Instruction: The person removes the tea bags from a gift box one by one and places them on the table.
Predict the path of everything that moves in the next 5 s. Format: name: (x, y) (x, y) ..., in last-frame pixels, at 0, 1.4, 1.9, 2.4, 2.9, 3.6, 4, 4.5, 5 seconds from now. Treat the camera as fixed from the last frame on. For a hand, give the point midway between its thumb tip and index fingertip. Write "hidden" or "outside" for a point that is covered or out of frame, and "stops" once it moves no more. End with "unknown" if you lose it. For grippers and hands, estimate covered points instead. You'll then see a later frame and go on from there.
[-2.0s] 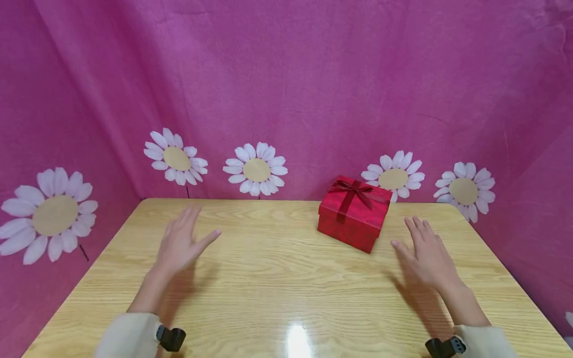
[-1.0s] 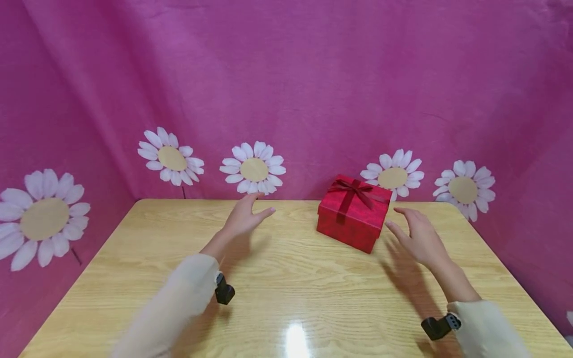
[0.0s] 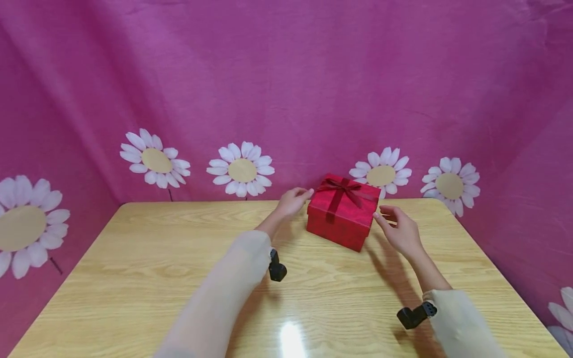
red gift box base: (337, 230) (329, 242) (318, 252) (307, 262) (297, 272) (289, 282) (283, 291) stops
red box lid with ribbon bow: (344, 201) (334, 210) (322, 217) (310, 226) (299, 234) (290, 243) (284, 251) stops
left hand: (313, 191) (307, 207) (293, 216) (282, 228) (270, 238) (258, 248) (252, 257) (249, 252) (252, 242)
right hand: (378, 209) (365, 218) (354, 224) (344, 232) (333, 237) (324, 245) (320, 253) (317, 252) (318, 245)

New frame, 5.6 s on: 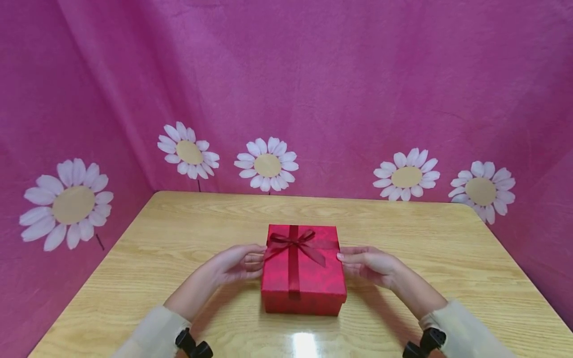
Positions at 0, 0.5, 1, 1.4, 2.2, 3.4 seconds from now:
red gift box base: (303, 300) (299, 308) stops

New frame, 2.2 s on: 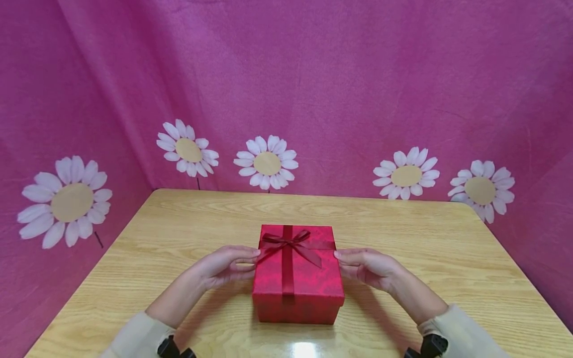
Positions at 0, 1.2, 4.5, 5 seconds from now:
red box lid with ribbon bow: (297, 261) (298, 255) (424, 282) (424, 289)
left hand: (267, 250) (267, 246) (393, 265) (402, 272)

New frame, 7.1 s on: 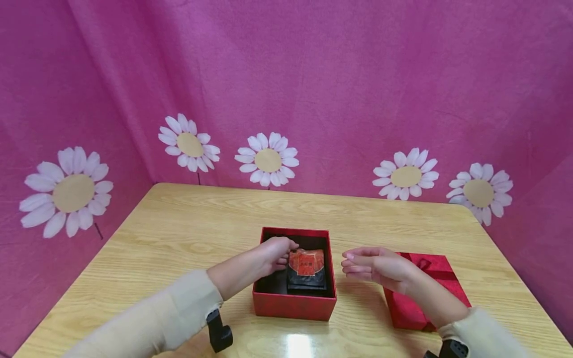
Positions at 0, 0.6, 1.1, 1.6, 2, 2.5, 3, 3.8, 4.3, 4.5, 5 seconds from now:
red and black tea bag: (306, 268) (306, 268) (311, 267) (312, 264) (312, 260) (307, 252) (279, 216) (249, 191) (249, 206) (245, 214) (246, 213)
left hand: (300, 244) (301, 244) (299, 243) (311, 252) (309, 248) (300, 241) (273, 209) (244, 186) (244, 200) (240, 207) (240, 211)
right hand: (345, 253) (333, 254) (329, 254) (330, 255) stops

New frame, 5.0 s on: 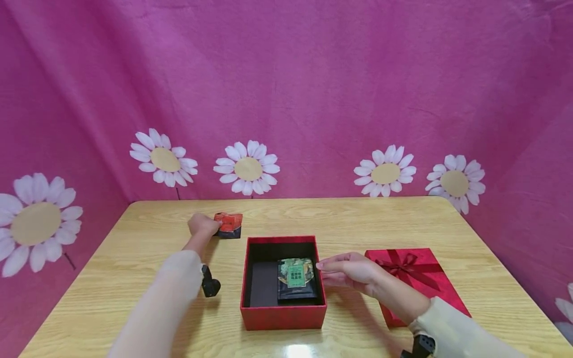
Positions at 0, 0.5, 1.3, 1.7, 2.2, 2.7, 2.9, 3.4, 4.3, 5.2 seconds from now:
green and black tea bag: (295, 277) (295, 277) (295, 277) (295, 277) (295, 277) (295, 277) (295, 277) (299, 272) (302, 265) (268, 243)
left hand: (224, 222) (224, 223) (232, 216) (250, 213) (275, 228) (285, 253) (286, 255) (294, 251) (304, 253) (270, 233)

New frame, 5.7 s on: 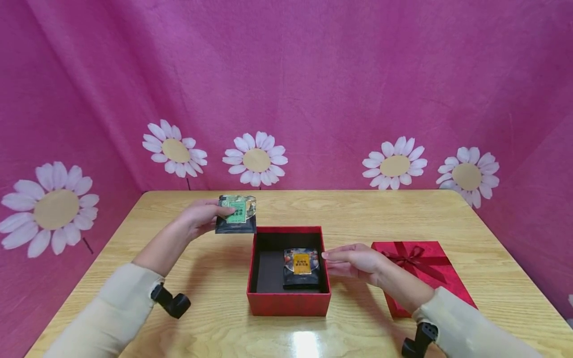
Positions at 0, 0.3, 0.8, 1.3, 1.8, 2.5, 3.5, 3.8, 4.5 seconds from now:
green and black tea bag: (236, 214) (228, 221) (227, 241) stops
left hand: (241, 209) (233, 215) (231, 234) (229, 239) (229, 236) (231, 227) (290, 225) (296, 238) (296, 242)

